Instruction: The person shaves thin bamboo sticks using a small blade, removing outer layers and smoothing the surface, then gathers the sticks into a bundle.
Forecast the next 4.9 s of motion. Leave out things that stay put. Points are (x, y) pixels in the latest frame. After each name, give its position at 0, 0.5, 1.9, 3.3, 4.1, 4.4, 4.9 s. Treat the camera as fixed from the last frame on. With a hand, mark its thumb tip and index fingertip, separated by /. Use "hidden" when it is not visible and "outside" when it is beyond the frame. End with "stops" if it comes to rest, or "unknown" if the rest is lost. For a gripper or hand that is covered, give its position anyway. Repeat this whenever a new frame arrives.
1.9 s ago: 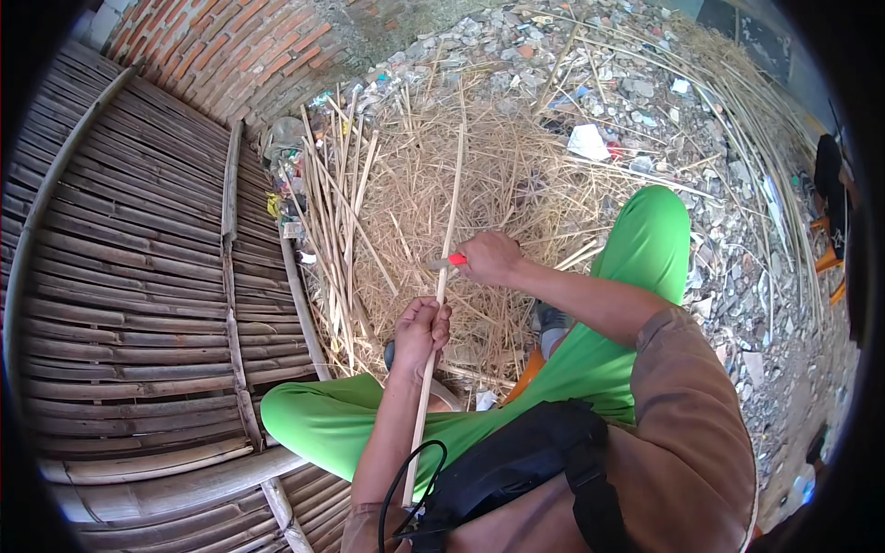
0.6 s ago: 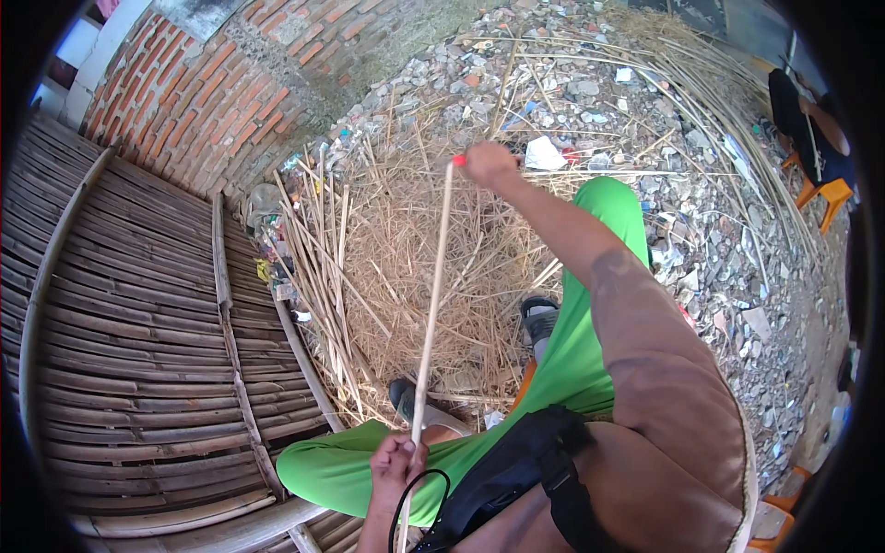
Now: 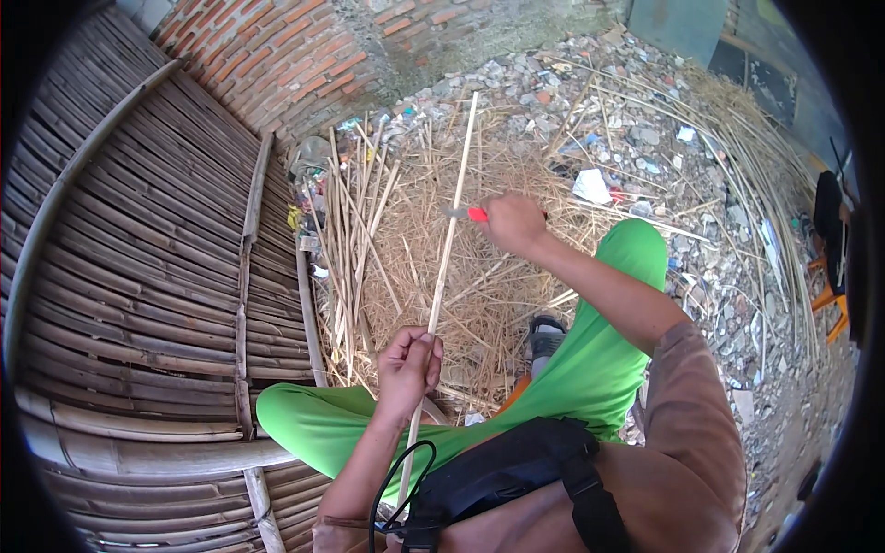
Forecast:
long thin bamboo strip: (434, 318) (447, 331) (437, 432) (392, 270) (400, 262) (398, 264) (425, 292)
red utility knife: (483, 214) (482, 261) (505, 178) (406, 104) (421, 72) (429, 84) (441, 116)
left hand: (425, 336)/(433, 338) (442, 351)/(450, 357) (430, 446)/(441, 446) (391, 271)/(392, 251) (401, 269)/(403, 254) (399, 266)/(403, 254) (415, 305)/(424, 284)
right hand: (482, 222)/(492, 221) (489, 263)/(497, 260) (512, 187)/(523, 184) (374, 112)/(385, 127) (401, 85)/(408, 89) (408, 95)/(417, 100) (422, 126)/(442, 128)

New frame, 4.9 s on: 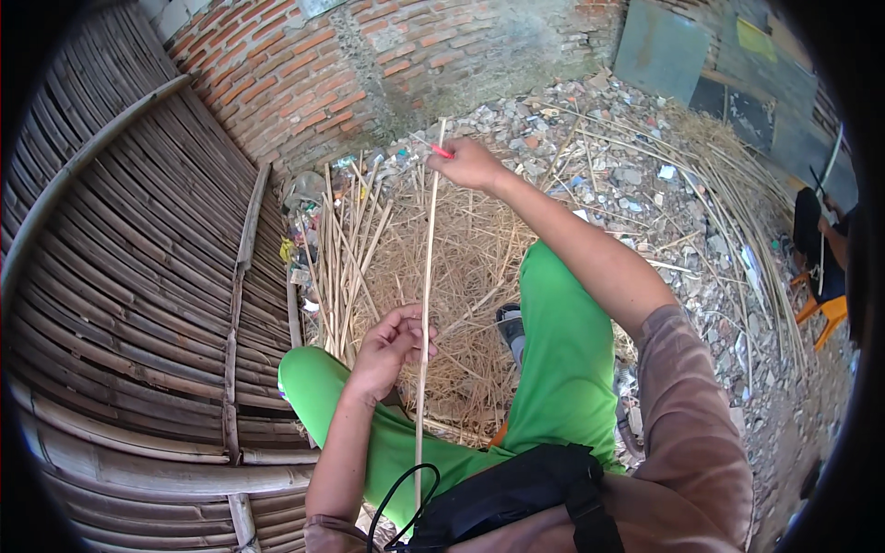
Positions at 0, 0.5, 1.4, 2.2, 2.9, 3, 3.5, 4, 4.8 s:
long thin bamboo strip: (425, 318) (399, 262) (362, 219) (335, 237) (340, 242) (341, 243) (336, 237) (338, 246) (346, 248)
red utility knife: (444, 152) (465, 87) (393, 178) (362, 221) (365, 229) (367, 230) (366, 220) (368, 229) (372, 227)
left hand: (415, 330)/(424, 310) (395, 257)/(404, 241) (357, 222)/(372, 223) (335, 240)/(345, 245) (337, 248)/(348, 254) (339, 249)/(350, 254) (333, 242)/(346, 248) (334, 254)/(346, 260) unknown
right hand: (426, 161)/(443, 164) (446, 103)/(455, 98) (379, 183)/(399, 188) (353, 228)/(369, 224) (355, 238)/(375, 232) (357, 238)/(378, 233) (358, 228)/(380, 220) (360, 235)/(380, 231) (364, 235)/(382, 232)

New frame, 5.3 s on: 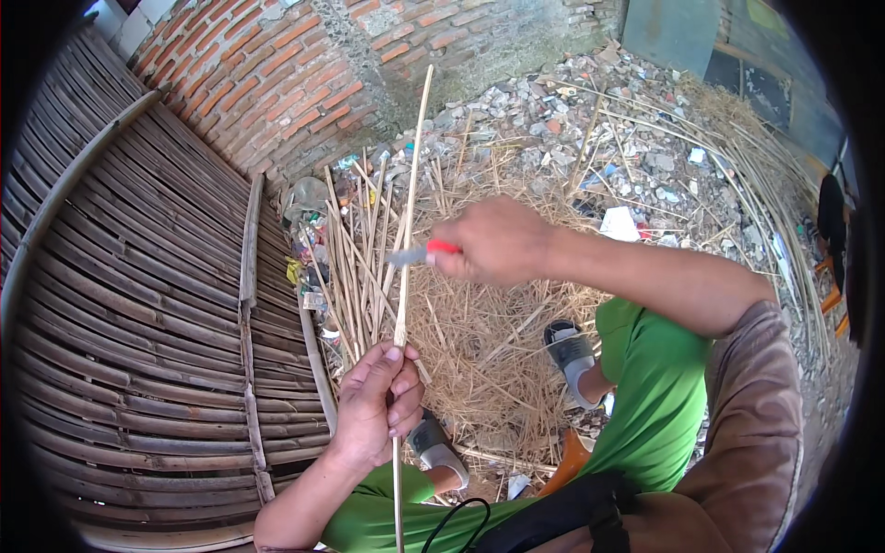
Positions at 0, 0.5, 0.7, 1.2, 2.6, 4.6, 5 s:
long thin bamboo strip: (400, 336) (392, 338) (414, 364) (436, 414) (411, 380) (418, 404) (419, 406)
red utility knife: (444, 247) (432, 277) (458, 215) (529, 138) (463, 285) (494, 226) (498, 214)
left hand: (393, 350)/(413, 356) (386, 353)/(406, 357) (405, 377)/(425, 383) (423, 433)/(443, 434) (403, 396)/(429, 404) (407, 420)/(429, 425) (409, 421)/(431, 426)
right hand: (432, 260)/(454, 248) (427, 293)/(450, 270) (448, 228)/(473, 220) (522, 138)/(534, 145) (458, 301)/(482, 283) (487, 239)/(507, 233) (489, 224)/(511, 219)

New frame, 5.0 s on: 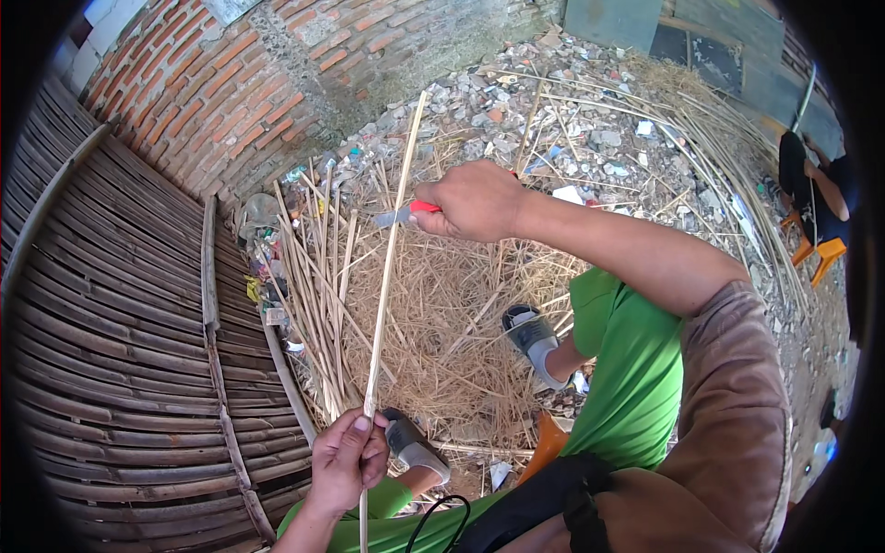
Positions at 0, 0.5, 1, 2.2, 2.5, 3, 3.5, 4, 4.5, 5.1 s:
long thin bamboo strip: (369, 404) (377, 420) (380, 415) (381, 389) (382, 401) (389, 410) (371, 407) (373, 364) (386, 384) (389, 396)
red utility knife: (426, 207) (500, 126) (473, 158) (437, 195) (454, 159) (488, 122) (539, 105) (413, 217) (423, 209) (433, 251)
left hand: (361, 419)/(385, 423) (369, 436)/(389, 441) (368, 431)/(391, 438) (375, 408)/(397, 411) (376, 418)/(397, 422) (378, 428)/(400, 429) (360, 421)/(386, 429) (363, 377)/(392, 382) (378, 399)/(405, 406) (378, 412)/(404, 419)
right hand: (418, 218)/(441, 211) (492, 127)/(507, 135) (461, 161)/(478, 173) (429, 209)/(447, 202) (444, 172)/(464, 170) (478, 131)/(491, 131) (527, 105)/(540, 116) (401, 232)/(425, 225) (416, 221)/(437, 209) (426, 266)/(450, 248)

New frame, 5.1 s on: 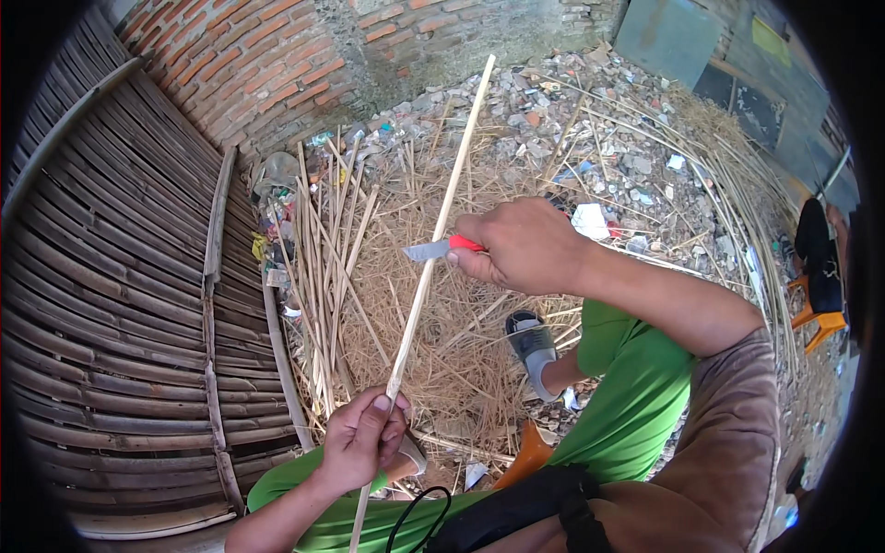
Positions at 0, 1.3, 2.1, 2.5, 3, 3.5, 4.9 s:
long thin bamboo strip: (394, 384) (393, 409) (415, 383) (384, 343) (356, 320) (325, 320) (345, 299)
red utility knife: (466, 245) (573, 103) (571, 110) (485, 163) (381, 249) (350, 259) (371, 234)
left hand: (381, 399)/(405, 409) (376, 420)/(403, 436) (393, 393)/(417, 395) (373, 354)/(379, 348) (351, 343)/(352, 331) (322, 304)/(321, 297) (335, 280)/(333, 280)
right hand: (458, 259)/(483, 244) (571, 92)/(575, 122) (539, 103)/(545, 113) (474, 166)/(481, 183) (373, 270)/(394, 270) (341, 279)/(371, 265) (355, 250)/(378, 236)

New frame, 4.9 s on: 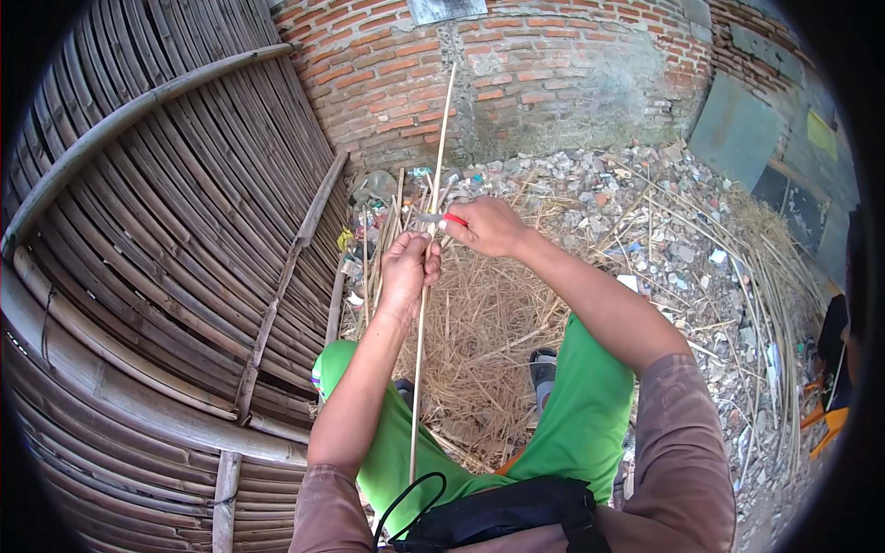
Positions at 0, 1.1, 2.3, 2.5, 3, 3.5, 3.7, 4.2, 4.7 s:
long thin bamboo strip: (427, 252) (424, 253) (430, 256) (426, 260) (442, 263) (431, 265) (449, 262) (436, 261) (446, 263)
red utility knife: (456, 220) (450, 228) (458, 226) (456, 233) (481, 205) (455, 231) (502, 185) (457, 239) (491, 188)
left hand: (426, 237)/(425, 238) (422, 243)/(423, 240) (422, 244)/(435, 247) (421, 247)/(435, 250) (434, 255)/(448, 258) (429, 251)/(440, 255) (441, 255)/(454, 261) (431, 251)/(444, 255) (440, 257)/(453, 262)
right hand: (444, 224)/(460, 225) (439, 235)/(457, 235) (449, 234)/(460, 230) (457, 247)/(462, 236) (477, 215)/(485, 215) (461, 231)/(470, 229) (496, 199)/(505, 200) (462, 245)/(468, 243) (489, 203)/(496, 206)

